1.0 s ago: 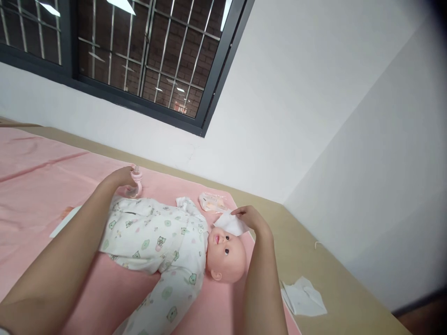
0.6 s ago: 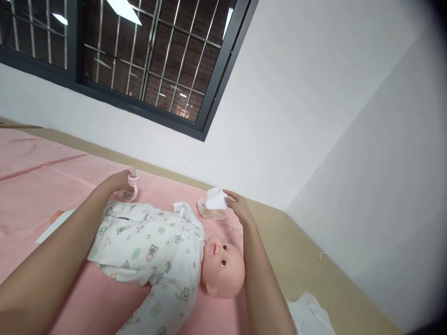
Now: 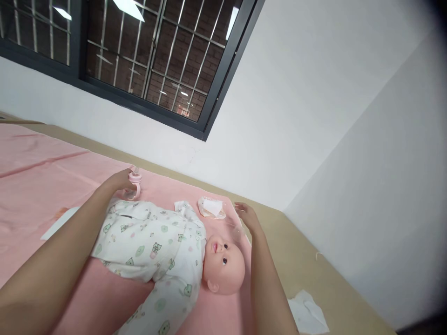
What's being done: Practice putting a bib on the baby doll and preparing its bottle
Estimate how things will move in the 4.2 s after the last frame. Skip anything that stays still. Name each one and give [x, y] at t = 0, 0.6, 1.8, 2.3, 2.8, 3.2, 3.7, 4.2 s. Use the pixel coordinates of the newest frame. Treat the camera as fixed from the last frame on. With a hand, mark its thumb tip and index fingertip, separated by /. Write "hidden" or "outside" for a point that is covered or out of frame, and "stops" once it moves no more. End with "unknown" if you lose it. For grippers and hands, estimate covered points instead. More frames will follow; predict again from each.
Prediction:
baby bottle with pink collar: [142, 181] [154, 175] [200, 211] [195, 209] [190, 207] [186, 208] [183, 206] [189, 204]
clear bottle cap: [237, 232] [246, 226] [224, 211] [219, 212] [213, 215] [211, 216] [208, 214] [212, 209]
right hand: [237, 210]/[234, 203] [243, 225]/[247, 219] [225, 212]/[223, 201] [215, 221]/[222, 208] [205, 225]/[217, 212] [200, 226]/[211, 214] [198, 223]/[209, 210] [204, 220]/[213, 203]

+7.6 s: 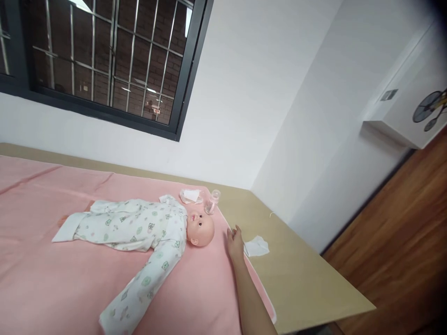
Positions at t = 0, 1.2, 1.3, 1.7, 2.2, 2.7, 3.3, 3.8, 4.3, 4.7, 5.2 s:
baby bottle with pink collar: [211, 204] [211, 205] [210, 205] [213, 202] [184, 189] [177, 190] [176, 192] [168, 186] [150, 180] [142, 187] [140, 191]
clear bottle cap: [215, 195] [216, 196] [215, 196] [221, 197] [197, 182] [189, 187] [189, 189] [199, 183] [211, 210] stops
right hand: [230, 229]/[235, 225] [213, 198]/[220, 190] [211, 198]/[217, 190] [217, 196]/[223, 189] [190, 187]/[196, 175] [182, 189]/[187, 180] [182, 192]/[185, 183] [194, 185]/[198, 177] [211, 211]/[213, 202] [211, 207]/[215, 204] [210, 207]/[215, 205]

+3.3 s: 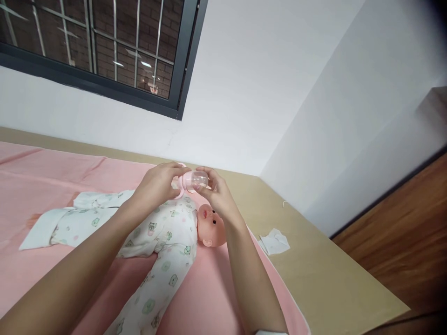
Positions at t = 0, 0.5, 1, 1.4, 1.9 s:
baby bottle with pink collar: [182, 182] [172, 175] [149, 167] [139, 175] [138, 180]
clear bottle cap: [200, 180] [213, 171] [222, 200] stops
left hand: [174, 187]/[191, 172] [165, 183]/[177, 172] [152, 176]/[152, 163] [142, 180]/[139, 165] [138, 185]/[138, 172]
right hand: [193, 184]/[196, 171] [208, 173]/[212, 162] [222, 202]/[223, 191] [221, 196]/[225, 193] [221, 196]/[226, 194]

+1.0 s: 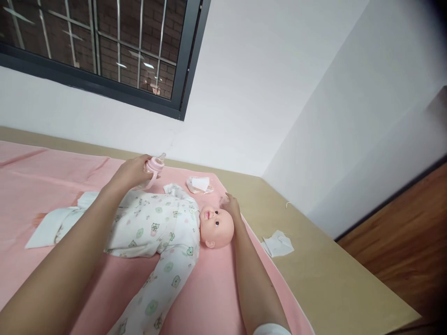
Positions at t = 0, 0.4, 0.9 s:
baby bottle with pink collar: [152, 167] [142, 175] [141, 180]
left hand: [155, 176]/[154, 164] [145, 180]/[142, 165] [141, 186]/[141, 173]

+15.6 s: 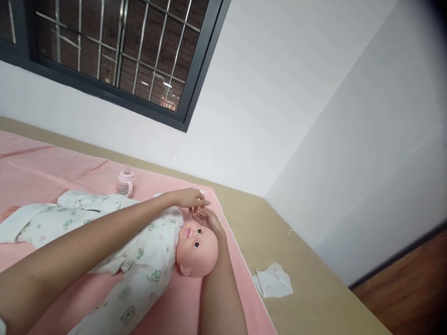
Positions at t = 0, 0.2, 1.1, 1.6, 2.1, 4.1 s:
white tissue bib: [203, 194] [196, 196] [193, 200] [177, 221] [161, 223] [174, 237]
baby doll in printed pajamas: hidden [131, 242] [116, 233] stops
left hand: [215, 206]/[201, 212] [200, 193]/[190, 201] [178, 181]/[180, 181] [164, 214]/[167, 208] [170, 206]/[164, 206] [180, 222]/[185, 224]

